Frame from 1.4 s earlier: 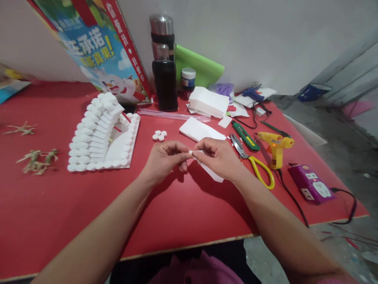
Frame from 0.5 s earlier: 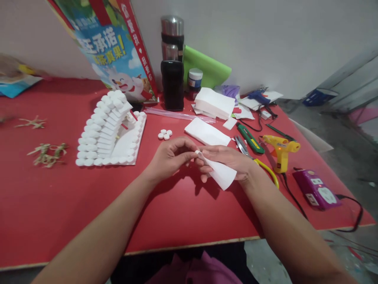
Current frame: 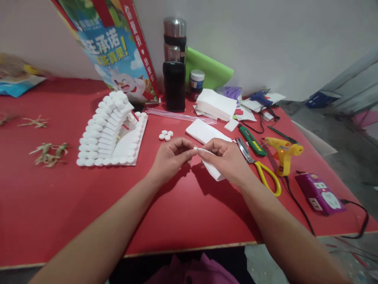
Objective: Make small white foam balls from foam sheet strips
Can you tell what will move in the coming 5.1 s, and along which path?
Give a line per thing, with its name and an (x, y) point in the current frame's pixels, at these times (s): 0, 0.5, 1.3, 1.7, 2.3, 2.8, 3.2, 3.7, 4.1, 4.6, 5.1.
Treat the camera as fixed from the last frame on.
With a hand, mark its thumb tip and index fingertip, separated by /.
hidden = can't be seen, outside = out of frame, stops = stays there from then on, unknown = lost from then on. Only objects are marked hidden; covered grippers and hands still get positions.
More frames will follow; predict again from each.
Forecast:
white foam strip rolled into a ball: (208, 163) (209, 168) (206, 165) (206, 169) (210, 164) (196, 148) (199, 148) (199, 151) stops
left hand: (200, 151)/(193, 151) (204, 156)/(193, 157) (200, 152)/(199, 154) (195, 149)/(199, 150) (198, 149)/(197, 149) (197, 149)/(198, 150) (197, 150)/(203, 153) (200, 152)/(204, 152) (198, 149)/(198, 151) stops
right hand: (196, 153)/(201, 156) (201, 156)/(202, 162) (198, 153)/(199, 157) (205, 141)/(194, 149) (196, 149)/(194, 148) (196, 151)/(202, 155) (200, 151)/(203, 156) (199, 152)/(202, 157) (195, 150)/(199, 153) (196, 151)/(199, 155) (198, 152)/(199, 155)

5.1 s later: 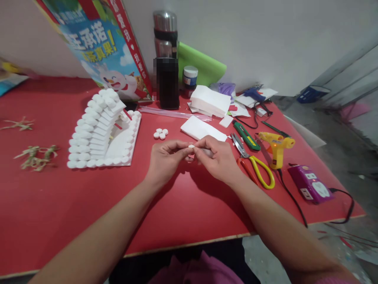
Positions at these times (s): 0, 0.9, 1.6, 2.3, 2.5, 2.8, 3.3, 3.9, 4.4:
white foam strip rolled into a ball: (192, 147) (195, 146) (194, 148) (202, 153) (202, 154) (199, 154) (191, 144) (193, 149) (194, 146)
right hand: (193, 149)/(195, 153) (197, 149)/(198, 152) (196, 150)/(195, 153) (197, 139)/(192, 148) (197, 145)/(192, 150) (192, 152)/(189, 147) (194, 148)/(196, 153) (195, 149)/(194, 155) (196, 147)/(195, 150)

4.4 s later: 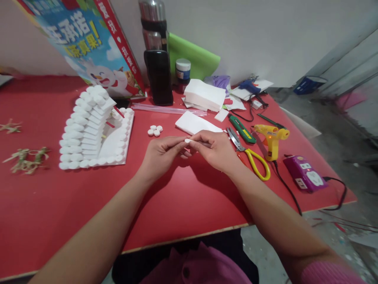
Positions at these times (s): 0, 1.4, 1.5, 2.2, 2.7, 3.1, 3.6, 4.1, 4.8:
white foam strip rolled into a ball: (188, 141) (195, 148) (196, 148) (189, 140) (186, 147) (187, 147) (188, 144) (196, 146) (186, 142)
left hand: (191, 143)/(193, 143) (189, 143)/(189, 143) (187, 142)/(188, 143) (188, 142)/(186, 142) (192, 151)/(184, 150) (193, 151)/(187, 148) (190, 146)/(189, 143) (190, 146)/(193, 142) (189, 144)/(190, 140)
right hand: (189, 143)/(189, 146) (191, 133)/(192, 145) (198, 121)/(191, 141) (188, 143)/(192, 147) (190, 149)/(190, 154) (191, 149)/(191, 154) (188, 143)/(193, 148) (193, 130)/(187, 145) (187, 143)/(182, 145)

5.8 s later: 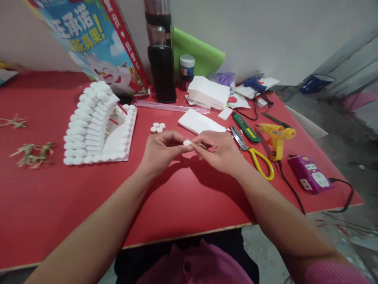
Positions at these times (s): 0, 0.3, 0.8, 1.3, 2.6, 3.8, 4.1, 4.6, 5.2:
left hand: (196, 148)/(187, 145) (197, 154)/(185, 148) (196, 144)/(195, 141) (191, 142)/(192, 139) (191, 143)/(195, 139) (195, 142)/(192, 138) (193, 141)/(190, 138) (193, 142)/(189, 140) (194, 145)/(186, 145)
right hand: (191, 144)/(191, 152) (191, 147)/(193, 156) (190, 140)/(192, 147) (194, 129)/(192, 143) (194, 136)/(190, 140) (195, 141)/(196, 147) (192, 140)/(196, 145) (195, 143)/(193, 146) (194, 145)/(191, 148)

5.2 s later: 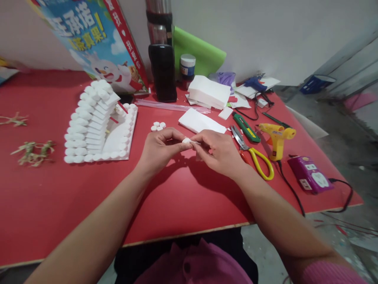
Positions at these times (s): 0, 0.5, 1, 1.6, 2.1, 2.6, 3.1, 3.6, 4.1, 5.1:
white foam strip rolled into a ball: (187, 141) (187, 142) (187, 144) (192, 139) (191, 144) (192, 147) (191, 147) (192, 151) (192, 145) (190, 142)
left hand: (194, 144)/(187, 144) (195, 145)/(191, 142) (196, 147)/(187, 148) (194, 141)/(194, 142) (192, 147)/(190, 148) (193, 148)/(189, 152) (194, 149)/(190, 153) (196, 151)/(192, 154) (194, 147)/(191, 150) (196, 144)/(192, 144)
right hand: (195, 145)/(191, 147) (191, 143)/(192, 148) (189, 144)/(190, 151) (190, 139)/(194, 144) (196, 144)/(191, 139) (197, 144)/(195, 143) (193, 148)/(192, 145) (194, 148)/(195, 146) (200, 138)/(198, 137) (192, 140)/(194, 145)

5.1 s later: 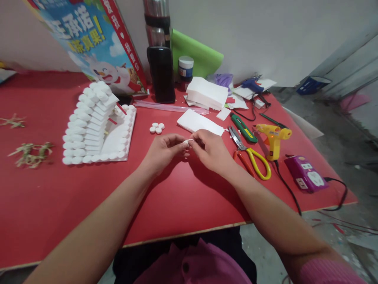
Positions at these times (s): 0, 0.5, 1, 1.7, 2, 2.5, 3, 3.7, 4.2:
white foam strip rolled into a ball: (188, 143) (183, 141) (185, 135) (176, 130) stops
yellow hot glue gun: (274, 136) (274, 136) (274, 136) (245, 116) (216, 135) (213, 137) stops
left hand: (194, 145)/(190, 144) (186, 143)/(185, 144) (187, 140)/(183, 143) (177, 133)/(172, 136) (178, 132)/(173, 133) (179, 134)/(176, 132) (178, 131)/(175, 133) (176, 132)/(174, 134) (174, 132)/(173, 134)
right hand: (190, 141)/(192, 146) (205, 133)/(200, 129) (280, 151)/(285, 151) (228, 129)/(227, 139) (203, 146)/(212, 163) (201, 148)/(212, 161) stops

